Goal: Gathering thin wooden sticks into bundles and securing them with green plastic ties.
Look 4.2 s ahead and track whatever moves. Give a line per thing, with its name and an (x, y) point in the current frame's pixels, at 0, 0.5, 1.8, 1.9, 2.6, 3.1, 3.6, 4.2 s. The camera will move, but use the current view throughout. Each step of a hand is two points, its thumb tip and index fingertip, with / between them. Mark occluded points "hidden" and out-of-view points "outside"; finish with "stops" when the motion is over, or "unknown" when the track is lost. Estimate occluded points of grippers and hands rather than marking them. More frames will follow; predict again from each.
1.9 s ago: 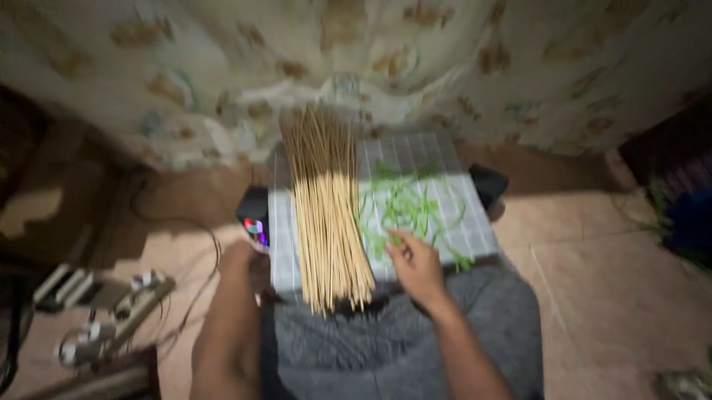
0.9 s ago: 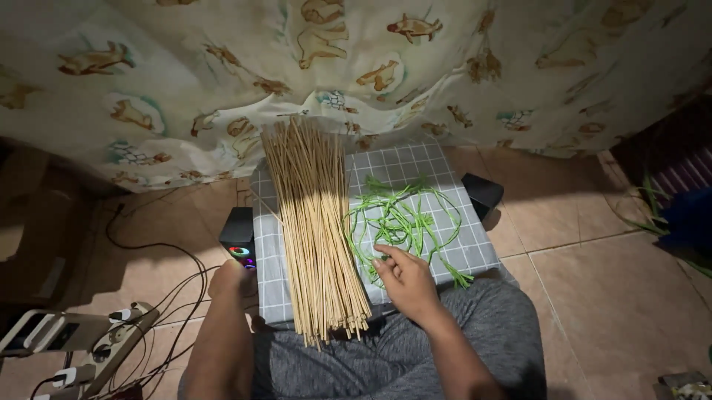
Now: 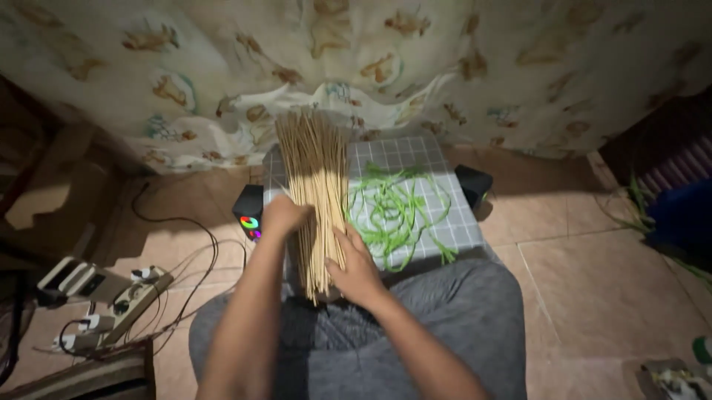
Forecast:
bundle of thin wooden sticks: hidden hidden (298, 206) (300, 205) (297, 207) (295, 205) (294, 185) (321, 158)
left hand: (308, 209)/(292, 208) (307, 211)/(292, 213) (311, 210)/(307, 211) (311, 207)/(304, 210) (313, 207)/(306, 208) (314, 213)/(307, 218) (317, 201)/(312, 203) (339, 228)/(335, 217)
right hand: (327, 262)/(333, 228) (329, 253)/(340, 225) (304, 252)/(308, 230) (307, 252)/(309, 230) (324, 231)/(320, 224) (322, 246)/(321, 229) (325, 242)/(326, 230) (333, 220)/(366, 170)

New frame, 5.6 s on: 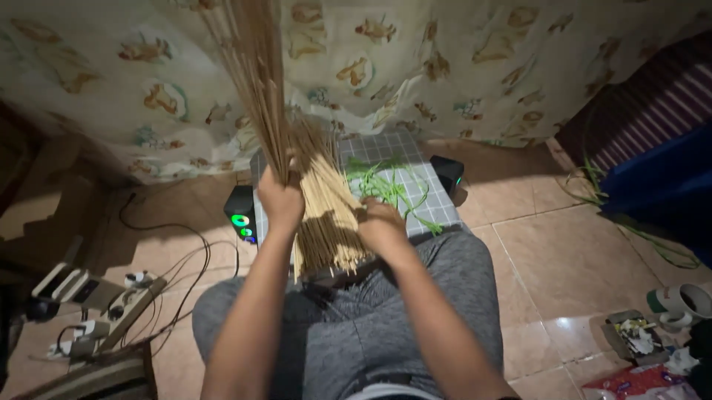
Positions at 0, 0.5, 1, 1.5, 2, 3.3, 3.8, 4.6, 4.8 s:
bundle of thin wooden sticks: (263, 94) (255, 140) (203, 141) (204, 132) (187, 98) (201, 125) (157, 142) (278, 106) (245, 115)
left hand: (291, 166)/(297, 160) (316, 185)/(326, 185) (326, 189)/(327, 180) (333, 187)/(334, 179) (278, 174)/(276, 173) (326, 186)/(333, 185) (290, 201)/(284, 183) (287, 223)/(289, 207) (292, 218)/(294, 202)
right hand: (359, 220)/(360, 211) (396, 217)/(391, 211) (362, 233)/(352, 216) (396, 209)/(364, 208) (360, 215)/(361, 220) (348, 222)/(346, 217) (352, 221)/(353, 210) (354, 226)/(355, 225) (376, 218)/(374, 217)

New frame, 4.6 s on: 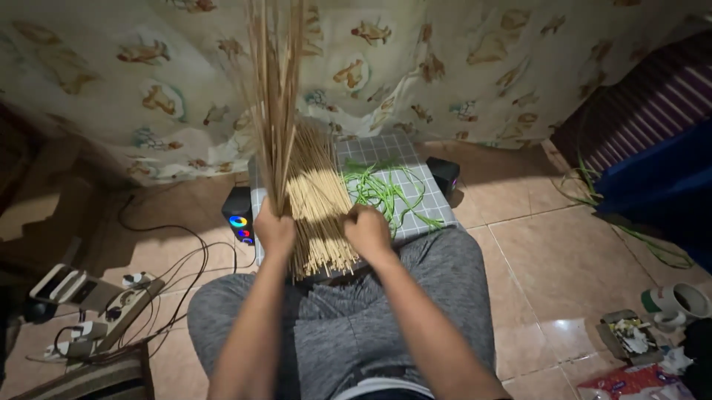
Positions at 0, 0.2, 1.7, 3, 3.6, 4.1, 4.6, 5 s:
bundle of thin wooden sticks: (275, 106) (243, 113) (164, 167) (302, 114) (340, 83) (235, 97) (195, 90) (286, 113)
green plastic tie: hidden hidden hidden (349, 193) (474, 161) (470, 179) (322, 210) (388, 241)
left hand: (282, 218)/(284, 203) (287, 213)/(289, 198) (286, 191)/(283, 191) (360, 193)/(349, 189) (300, 204)/(294, 207) (262, 186)/(259, 192) (251, 172)/(254, 163) (339, 199)/(342, 184)
right hand: (346, 223)/(348, 222) (368, 214)/(366, 213) (351, 243)/(343, 237) (353, 192)/(346, 187) (506, 165)/(501, 158) (650, 183)/(644, 180) (583, 270)/(600, 272) (354, 244)/(369, 187)

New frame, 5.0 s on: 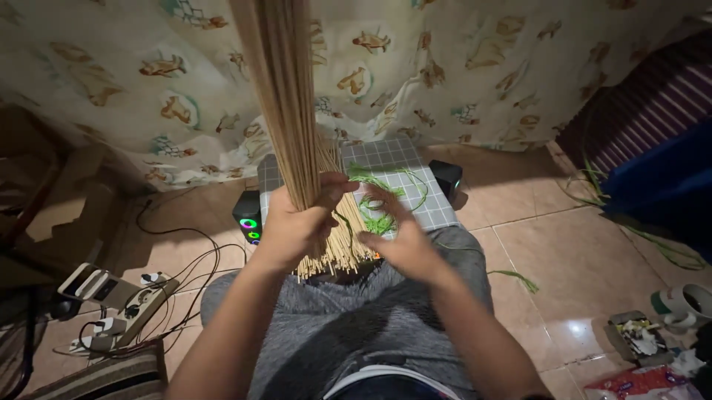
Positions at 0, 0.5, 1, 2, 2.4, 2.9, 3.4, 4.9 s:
bundle of thin wooden sticks: (287, 111) (213, 108) (254, 187) (255, 151) (222, 223) (232, 261) (199, 254) (207, 215)
green plastic tie: (384, 233) (386, 264) (435, 244) (465, 240) (470, 242) (414, 322) (407, 306) (390, 270)
left hand: (337, 192)/(341, 179) (301, 173)/(303, 174) (353, 248)/(374, 253) (384, 245)/(368, 222) (348, 260)/(345, 251) (336, 262)/(330, 257) (320, 250)/(320, 246) (344, 189)/(334, 194)
right hand: (354, 238)/(369, 183) (363, 235)/(358, 225) (370, 299)/(360, 287) (381, 240)/(390, 228) (382, 243)/(378, 225) (393, 249)/(395, 240) (397, 270)/(389, 257) (417, 301)/(405, 291)

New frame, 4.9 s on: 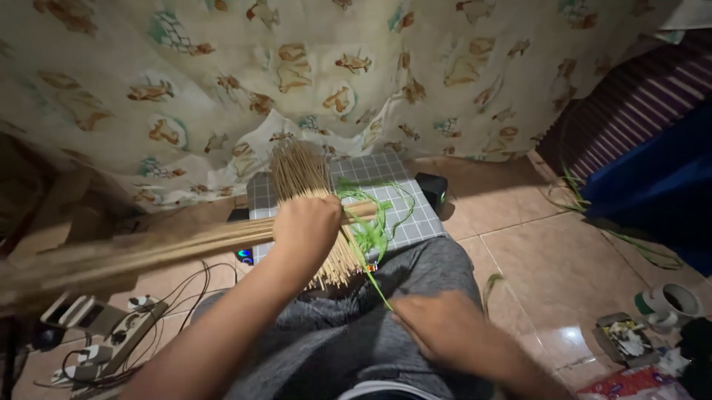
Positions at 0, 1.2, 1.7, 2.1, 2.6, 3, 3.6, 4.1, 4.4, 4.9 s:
bundle of thin wooden sticks: (195, 244) (199, 253) (203, 253) (233, 264) (252, 269) (191, 254) (186, 279) (311, 329) (344, 333) (344, 335)
green plastic tie: (378, 289) (367, 251) (368, 237) (395, 253) (408, 281) (374, 261) (370, 271) (355, 252) (380, 261) (361, 235)
left hand: (330, 212)/(320, 217) (335, 226)/(331, 236) (339, 226)/(338, 237) (357, 251)/(354, 258) (363, 262)/(367, 259) (324, 241)/(328, 242) (335, 260)/(335, 249) (368, 246)/(358, 247) (373, 244)/(390, 252) (362, 239)/(362, 242)
right hand: (406, 319)/(394, 309) (379, 289)/(378, 282) (389, 292)/(382, 290) (395, 234)/(381, 232) (396, 228)/(397, 231) (418, 281)/(415, 283) (391, 269)/(388, 269) (389, 266)/(391, 285) (384, 251)/(390, 268) (375, 249)/(370, 233)

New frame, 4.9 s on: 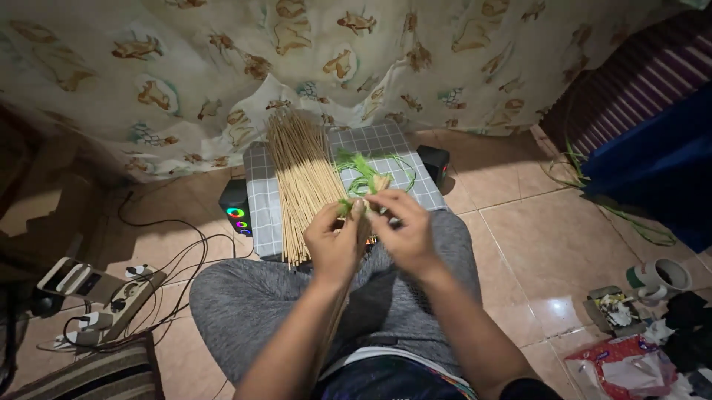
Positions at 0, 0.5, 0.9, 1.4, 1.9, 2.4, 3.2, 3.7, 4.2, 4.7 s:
bundle of thin wooden sticks: (339, 298) (337, 295) (339, 291) (340, 293) (340, 294) (339, 293) (340, 269) (361, 238) (368, 226) (369, 232)
green plastic tie: (358, 200) (360, 217) (382, 215) (380, 203) (379, 211) (371, 213) (367, 205) (379, 207) (374, 212) (377, 218)
left hand: (359, 203)/(359, 206) (352, 205)/(354, 191) (365, 201)/(360, 212) (377, 208)/(378, 200) (369, 218)/(370, 211) (369, 219)/(374, 223) (286, 186)/(288, 178) (242, 226)/(231, 227) (250, 237)/(243, 241) (246, 232)/(239, 235)
right hand: (372, 214)/(367, 198) (368, 210)/(358, 211) (365, 223)/(368, 213) (384, 188)/(381, 188) (383, 220)/(397, 171) (377, 222)/(377, 211) (383, 207)/(382, 218) (398, 207)/(394, 207) (392, 212)/(388, 213) (395, 218)/(391, 221)

